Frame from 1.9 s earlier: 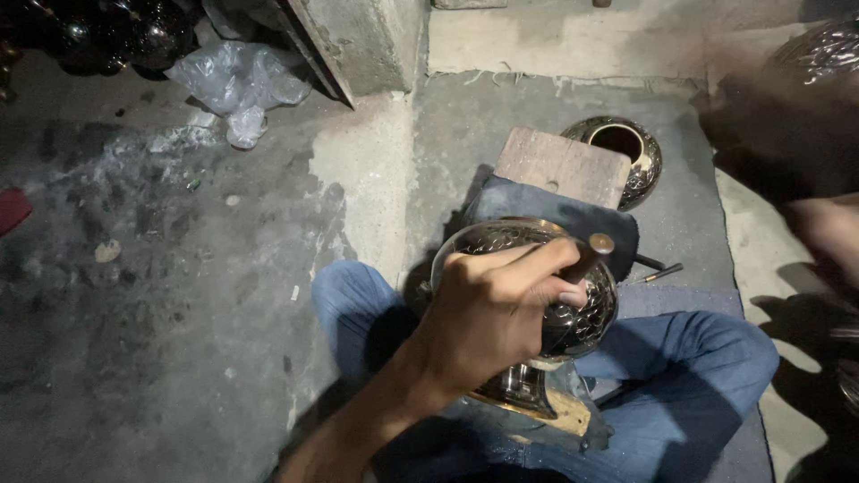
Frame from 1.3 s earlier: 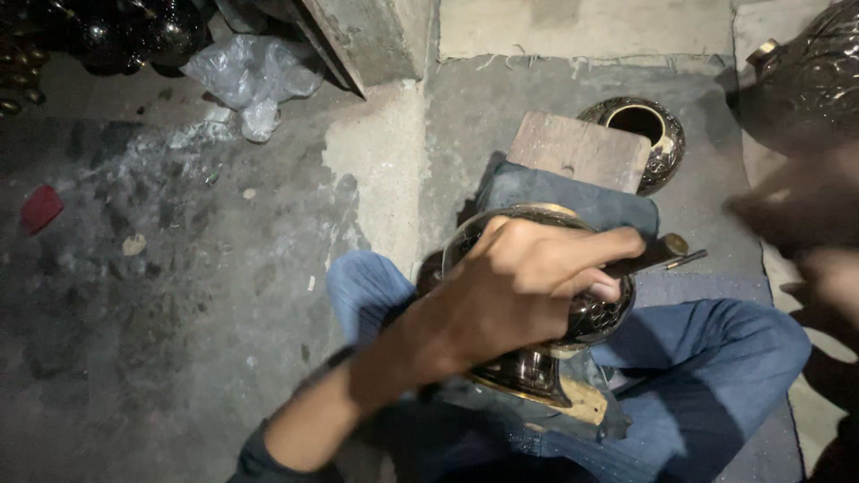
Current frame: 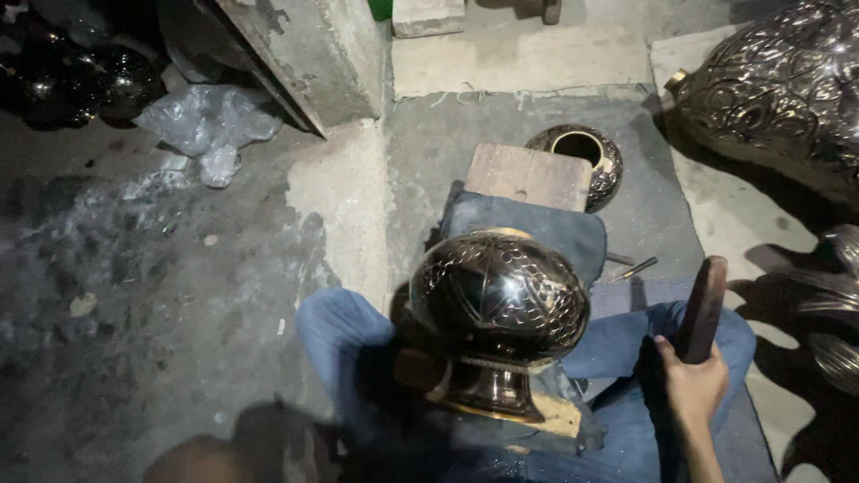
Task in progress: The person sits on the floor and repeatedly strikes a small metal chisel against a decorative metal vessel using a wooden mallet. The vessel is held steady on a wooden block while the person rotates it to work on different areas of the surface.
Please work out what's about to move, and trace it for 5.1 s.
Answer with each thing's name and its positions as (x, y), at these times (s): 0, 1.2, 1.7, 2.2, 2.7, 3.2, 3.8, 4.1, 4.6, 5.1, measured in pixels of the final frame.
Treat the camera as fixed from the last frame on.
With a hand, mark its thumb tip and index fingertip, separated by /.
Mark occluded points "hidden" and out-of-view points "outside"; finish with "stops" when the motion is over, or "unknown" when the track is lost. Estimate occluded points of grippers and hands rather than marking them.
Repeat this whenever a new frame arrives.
small metal chisel: hidden (544, 263) (551, 266) (568, 281) (600, 304) (618, 330) (585, 278) (587, 286) (522, 287) (506, 284)
flat wooden mallet stick: (701, 317) (703, 293) (736, 165) (688, 214) (717, 303) (727, 360) (671, 302) (642, 273) (595, 224) (488, 301)
left hand: outside (546, 314)/(558, 261) (533, 297)/(521, 285) (541, 297)/(561, 274) (549, 299)/(627, 286) (582, 304)/(659, 295) (548, 297)/(587, 265) (548, 302)/(589, 264) (511, 293)/(528, 285) (487, 310)/(486, 295)
right hand: (659, 335)/(677, 347) (659, 319)/(681, 318) (712, 257)/(729, 231) (698, 262)/(715, 230) (692, 309)/(726, 291) (671, 354)/(719, 346) (705, 285)/(738, 230) (687, 266)/(692, 203) (625, 234)/(593, 165) (553, 228)/(449, 249)

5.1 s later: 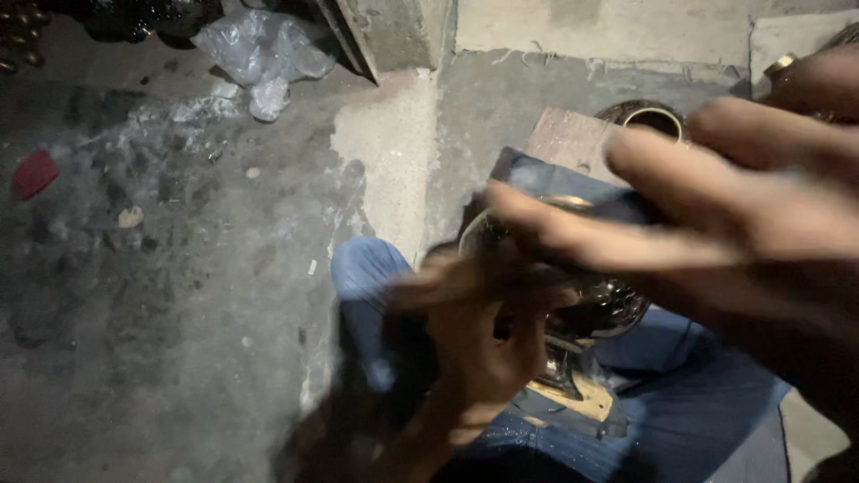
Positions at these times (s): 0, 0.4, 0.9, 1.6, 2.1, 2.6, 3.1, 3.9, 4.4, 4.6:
small metal chisel: (566, 261) (554, 255) (645, 279) (612, 280) (621, 270) (584, 261) (672, 273) (630, 278) (601, 282) (625, 276)
flat wooden mallet stick: (550, 275) (669, 173) (824, 178) (726, 261) (730, 259) (735, 257) (835, 328) (706, 248) hidden hidden
left hand: (542, 285)/(545, 269) (570, 266)/(574, 230) (608, 289)/(649, 265) (609, 298)/(632, 279) (608, 294)/(615, 266) (594, 280)/(589, 261) (628, 295)/(647, 270) (577, 278)/(614, 269) (601, 292)/(602, 273) (617, 291)/(624, 267)
right hand: (636, 207)/(521, 212) (714, 204)/(704, 127) (754, 258)/(762, 221) (751, 260)/(763, 206) (761, 274)/(775, 206) (764, 291)/(784, 215) (780, 307)/(812, 223) (760, 282)/(731, 163) (768, 310)/(758, 201) (776, 316)/(763, 209)

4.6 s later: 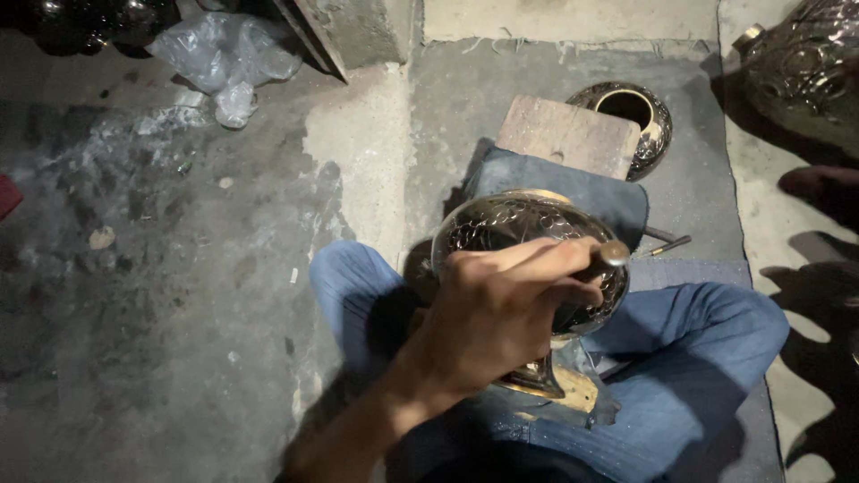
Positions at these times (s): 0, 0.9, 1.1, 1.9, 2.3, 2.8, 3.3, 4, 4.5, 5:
small metal chisel: (599, 263) (622, 253) (632, 253) (591, 239) (582, 249) (562, 268) (587, 256) (454, 206) (326, 200) (356, 198)
flat wooden mallet stick: hidden (829, 165) (789, 212) (791, 281) (763, 209) (665, 210) (710, 199) (788, 238) (754, 329) (778, 330)
left hand: (592, 279)/(597, 254) (587, 280)/(607, 251) (591, 275)/(624, 239) (582, 271)/(612, 221) (568, 261)/(577, 231) (576, 274)/(566, 262) (553, 269)/(570, 258) (487, 233)/(490, 215) (340, 202)/(332, 198) (370, 204)/(367, 201)
right hand: (753, 289)/(735, 183) (782, 279)/(746, 183) (781, 277)/(765, 170) (708, 274)/(737, 274) (754, 229)/(754, 172) (757, 227)/(714, 115) (768, 241)/(729, 129) (782, 287)/(773, 189) (715, 333)/(734, 349) (739, 341)/(783, 331)

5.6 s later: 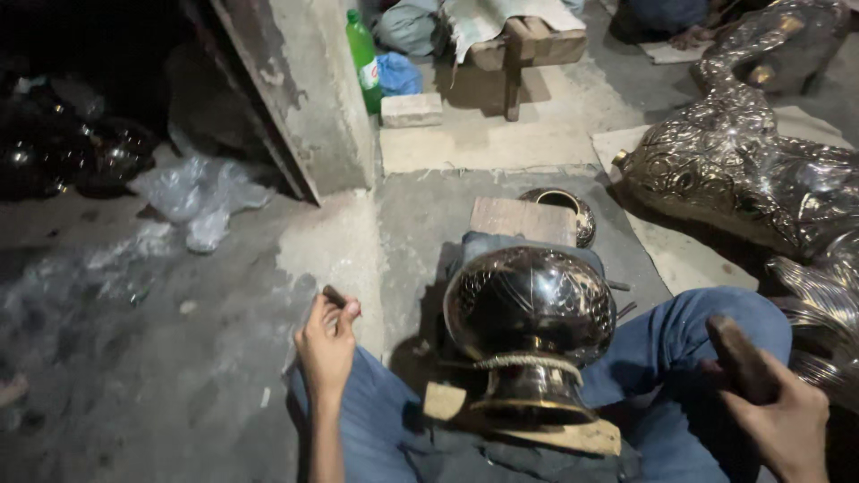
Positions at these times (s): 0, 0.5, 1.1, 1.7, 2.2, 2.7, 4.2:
dark engraved metal vessel with flared foot: (529, 325) (529, 325) (547, 318) (579, 331) stops
small metal chisel: (337, 299) (359, 357) (418, 399) (386, 359) (539, 252) (589, 255) (537, 248)
flat wooden mallet stick: (742, 360) (660, 399) (565, 467) (714, 382) (652, 354) (718, 252) (591, 145)
left hand: (352, 304)/(347, 303) (382, 357)/(369, 349) (427, 401)/(425, 387) (415, 358)/(395, 341) (549, 287)/(551, 242) (568, 294)/(593, 230) (529, 276)/(537, 247)
right hand: (724, 394)/(744, 350) (655, 421)/(649, 379) (571, 462)/(553, 388) (677, 397)/(683, 364) (630, 383)/(644, 373) (683, 305)/(688, 273) (624, 189)/(586, 97)

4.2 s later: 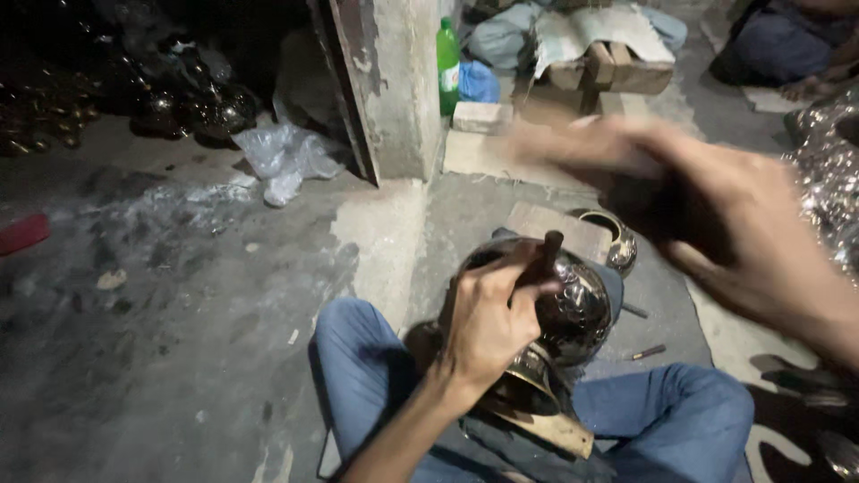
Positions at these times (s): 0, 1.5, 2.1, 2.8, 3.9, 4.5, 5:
small metal chisel: (546, 255) (520, 261) (512, 263) (558, 251) (592, 304) (546, 292) (545, 280)
flat wooden mallet stick: (611, 164) (696, 369) (527, 226) (615, 153) (769, 287) (639, 315) (717, 421)
left hand: (533, 280)/(546, 254) (533, 274)/(527, 266) (527, 276)/(532, 259) (541, 275)/(556, 254) (539, 314)/(591, 286) (508, 313)/(554, 306) (551, 302)/(557, 273)
right hand: (639, 213)/(610, 117) (656, 393)/(678, 397) (647, 201)/(579, 171) (686, 238)/(643, 166) (688, 304)/(700, 231) (696, 366)/(694, 301) (666, 421)/(669, 413)

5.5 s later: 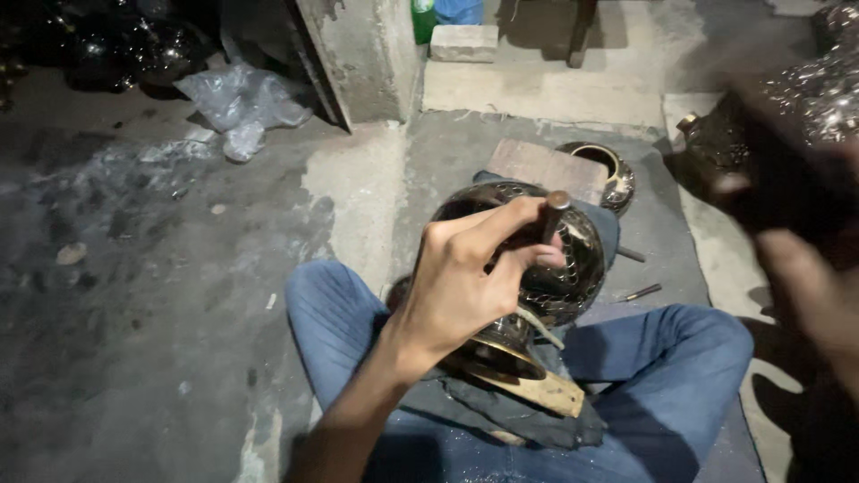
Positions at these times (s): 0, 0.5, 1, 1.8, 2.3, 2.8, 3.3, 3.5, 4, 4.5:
small metal chisel: (550, 220) (582, 229) (605, 245) (571, 224) (563, 225) (533, 239) (545, 231) (533, 248) (580, 246) (581, 269)
flat wooden mallet stick: (778, 154) (682, 160) (769, 214) (725, 341) (734, 273) (598, 198) (665, 86) (624, 214) (760, 161) (685, 287)
left hand: (529, 244)/(554, 202) (541, 254)/(575, 221) (554, 263)/(601, 236) (558, 232)/(624, 219) (537, 237)/(569, 206) (535, 261)/(552, 233) (523, 254)/(550, 217) (525, 263)/(544, 228) (529, 273)/(572, 238) (525, 280)/(616, 257)
right hand: (744, 238)/(759, 189) (716, 194)/(702, 114) (737, 265)/(746, 195) (657, 358)/(697, 342) (702, 321)/(736, 276) (669, 221)/(671, 164) (666, 214)/(663, 165) (665, 214)/(664, 169) (710, 256)/(718, 225) (728, 294)/(741, 271)

